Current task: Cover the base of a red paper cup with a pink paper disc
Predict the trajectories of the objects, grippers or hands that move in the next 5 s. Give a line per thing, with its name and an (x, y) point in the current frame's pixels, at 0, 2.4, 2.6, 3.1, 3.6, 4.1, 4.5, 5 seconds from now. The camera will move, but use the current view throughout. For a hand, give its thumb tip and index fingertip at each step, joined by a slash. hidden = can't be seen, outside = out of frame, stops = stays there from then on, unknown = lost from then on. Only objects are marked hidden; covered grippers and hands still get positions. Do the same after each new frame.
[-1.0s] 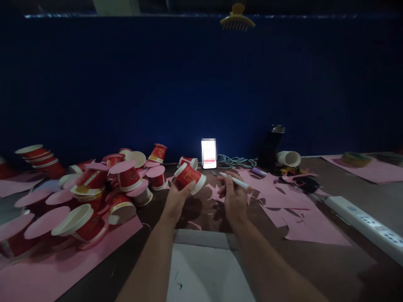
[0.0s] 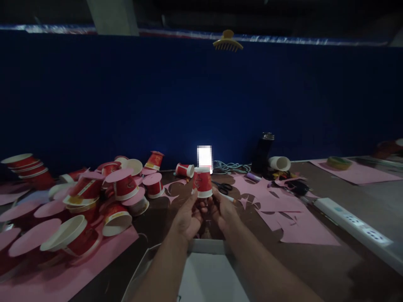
red paper cup: (203, 183) (198, 191) (198, 191) (205, 189) (207, 192) (195, 188) stops
white marker pen: (227, 197) (220, 191) (222, 189) (221, 186) (225, 190) (222, 190) (217, 192) (217, 192)
left hand: (198, 191)/(202, 192) (192, 198)/(193, 197) (193, 197)/(193, 196) (209, 202)/(210, 201) unknown
right hand: (210, 186)/(212, 191) (212, 191)/(210, 183) (216, 188)/(215, 180) (216, 183)/(218, 181) (218, 184)/(215, 180) (215, 190)/(212, 181) (211, 193)/(205, 186) (210, 193)/(205, 188)

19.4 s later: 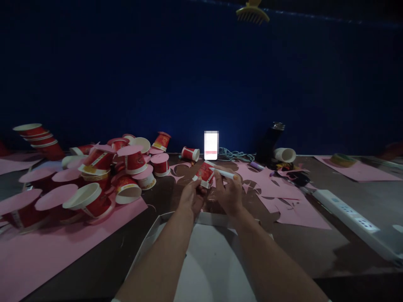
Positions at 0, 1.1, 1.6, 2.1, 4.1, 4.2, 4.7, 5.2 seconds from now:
white marker pen: (224, 174) (225, 174) (228, 174) (229, 173) (225, 174) (225, 174) (237, 173) (223, 173)
right hand: (216, 173)/(214, 170) (217, 173)/(214, 171) (219, 172)/(216, 169) (220, 172)/(216, 168) (215, 173)/(213, 171) (215, 174)/(212, 172) (227, 166)/(229, 165) (216, 168)/(213, 166)

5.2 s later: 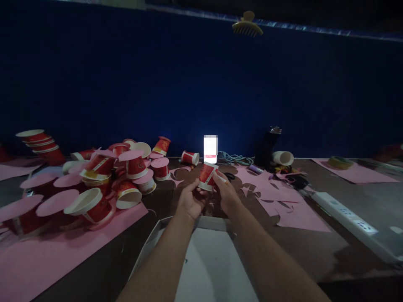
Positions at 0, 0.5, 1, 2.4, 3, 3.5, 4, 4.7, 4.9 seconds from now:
left hand: (200, 179)/(199, 180) (209, 179)/(209, 177) (202, 180)/(204, 177) (204, 180)/(205, 179) stops

